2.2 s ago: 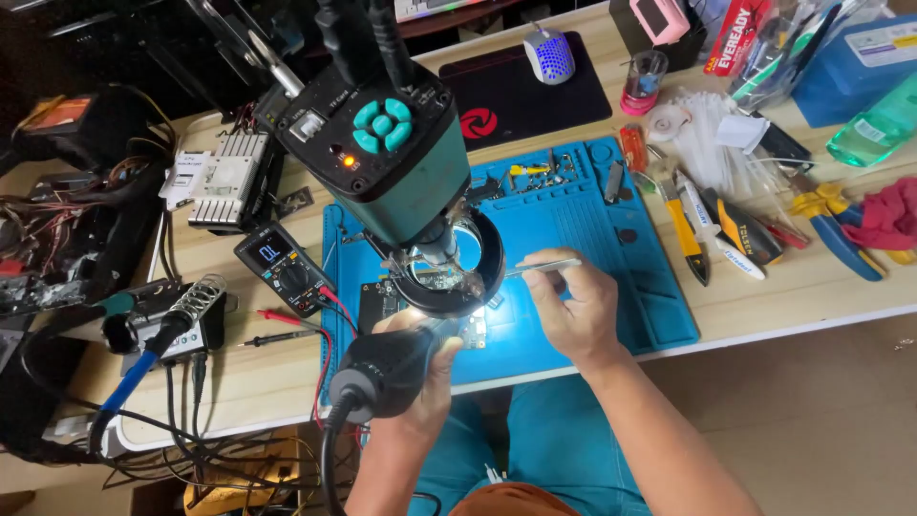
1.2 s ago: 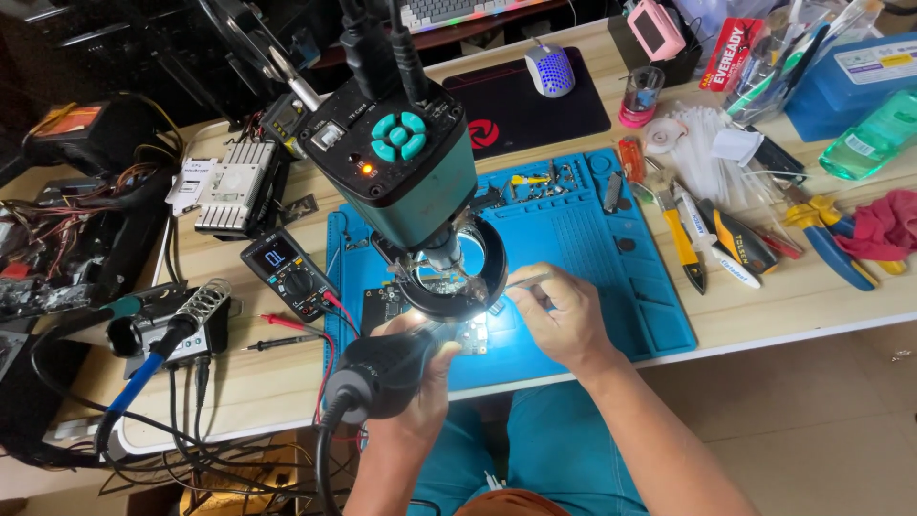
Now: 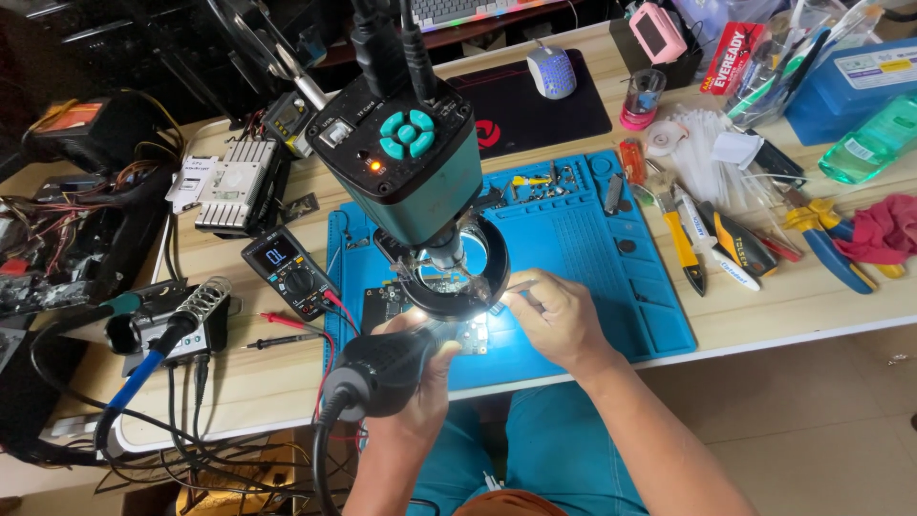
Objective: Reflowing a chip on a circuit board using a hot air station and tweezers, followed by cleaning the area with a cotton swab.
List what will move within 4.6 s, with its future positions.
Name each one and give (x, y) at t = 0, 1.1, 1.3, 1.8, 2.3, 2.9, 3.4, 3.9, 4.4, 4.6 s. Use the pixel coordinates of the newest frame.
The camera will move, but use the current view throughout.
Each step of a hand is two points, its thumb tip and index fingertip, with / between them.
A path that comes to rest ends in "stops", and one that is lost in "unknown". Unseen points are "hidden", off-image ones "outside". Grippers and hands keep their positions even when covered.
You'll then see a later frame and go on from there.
metal tweezers: (521, 285) (520, 286) (519, 286) (557, 266) (572, 252) (560, 260) (552, 263) (546, 267) stops
right hand: (509, 295)/(509, 295) (509, 294)/(507, 295) (507, 294)/(506, 293) (551, 273)/(546, 258) (579, 255)/(577, 245) (561, 260)/(559, 253) (552, 267)/(553, 255) (546, 270)/(545, 258) stops

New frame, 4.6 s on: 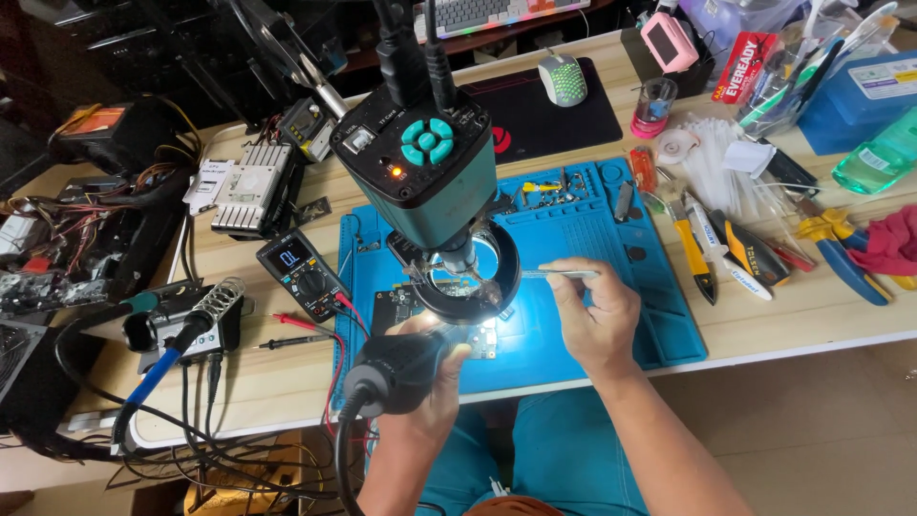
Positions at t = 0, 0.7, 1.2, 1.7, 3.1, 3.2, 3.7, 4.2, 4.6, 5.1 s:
metal tweezers: (555, 274) (553, 272) (552, 272) (551, 273) (540, 291) (540, 292) (535, 295) stops
right hand: (553, 277)/(551, 265) (553, 277)/(551, 265) (552, 275)/(551, 265) (552, 276)/(551, 266) (523, 290)/(523, 287) (526, 289)/(524, 287) (529, 298)/(529, 300) (524, 300)/(525, 299) stops

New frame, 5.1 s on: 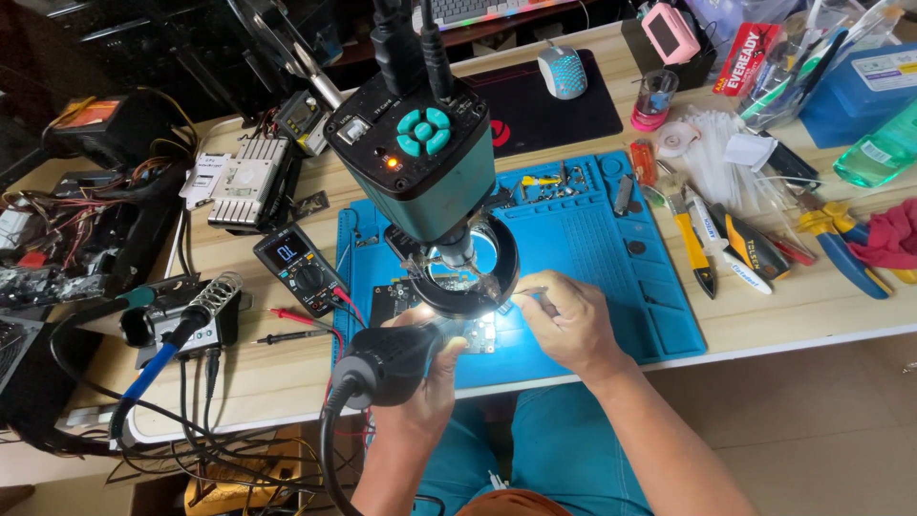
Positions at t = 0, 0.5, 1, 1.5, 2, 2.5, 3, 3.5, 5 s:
metal tweezers: (526, 291) (526, 291) (527, 289) (544, 278) (543, 277) (542, 277) (541, 278) (537, 281) (531, 286)
right hand: (518, 296)/(519, 293) (517, 295)/(519, 294) (520, 296)/(519, 293) (539, 283)/(537, 271) (536, 283)/(536, 271) (537, 283)/(537, 270) (535, 285)/(535, 270) (532, 288)/(529, 278) (522, 293)/(522, 289)

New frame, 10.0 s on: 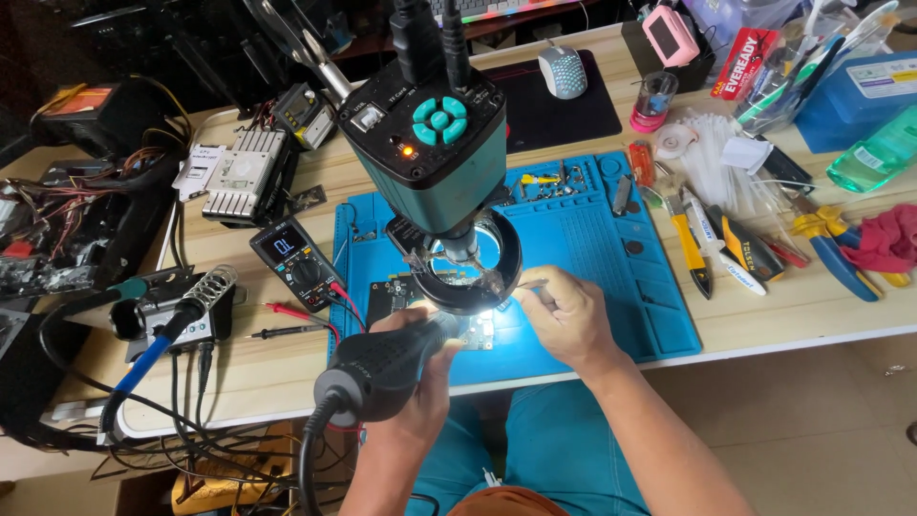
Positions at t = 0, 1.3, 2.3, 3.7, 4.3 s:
black hot air gun handpiece: (378, 370) (378, 370) (373, 375) (19, 422) (104, 342)
metal tweezers: (527, 284) (532, 282) (567, 263) (647, 308) (638, 308)
left hand: (454, 347)/(425, 314) (454, 347)/(428, 313) (449, 350)/(421, 317) (56, 382)/(5, 384) (133, 310)/(99, 293)
right hand: (520, 291)/(520, 287) (527, 288)/(525, 281) (570, 269)/(569, 254) (654, 309)/(665, 299) (643, 307)/(654, 302)

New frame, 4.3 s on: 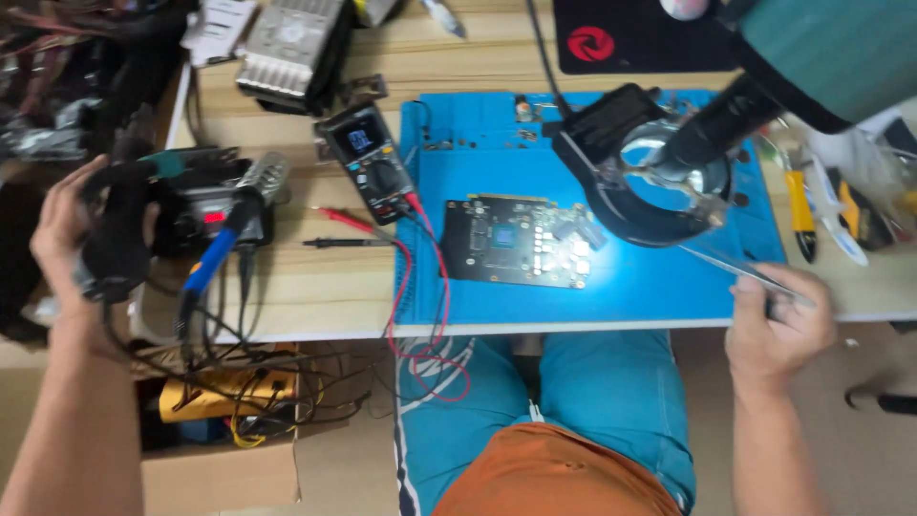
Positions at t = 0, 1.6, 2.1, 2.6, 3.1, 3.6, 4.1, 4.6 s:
black hot air gun handpiece: (115, 236) hidden hidden hidden hidden hidden (141, 232) (141, 232)
metal tweezers: (742, 272) (665, 276) (777, 232) (688, 289) (628, 282) (647, 282) (771, 235) (680, 256)
small flat metal shield piece: (589, 229) hidden (719, 195) (706, 196) stops
right hand: (750, 272)/(763, 269) (656, 263)/(653, 262) (781, 225)/(783, 228) (673, 284)/(691, 276) (613, 276)/(623, 267) (625, 263)/(633, 260) (761, 220)/(770, 218) (684, 261)/(690, 240)

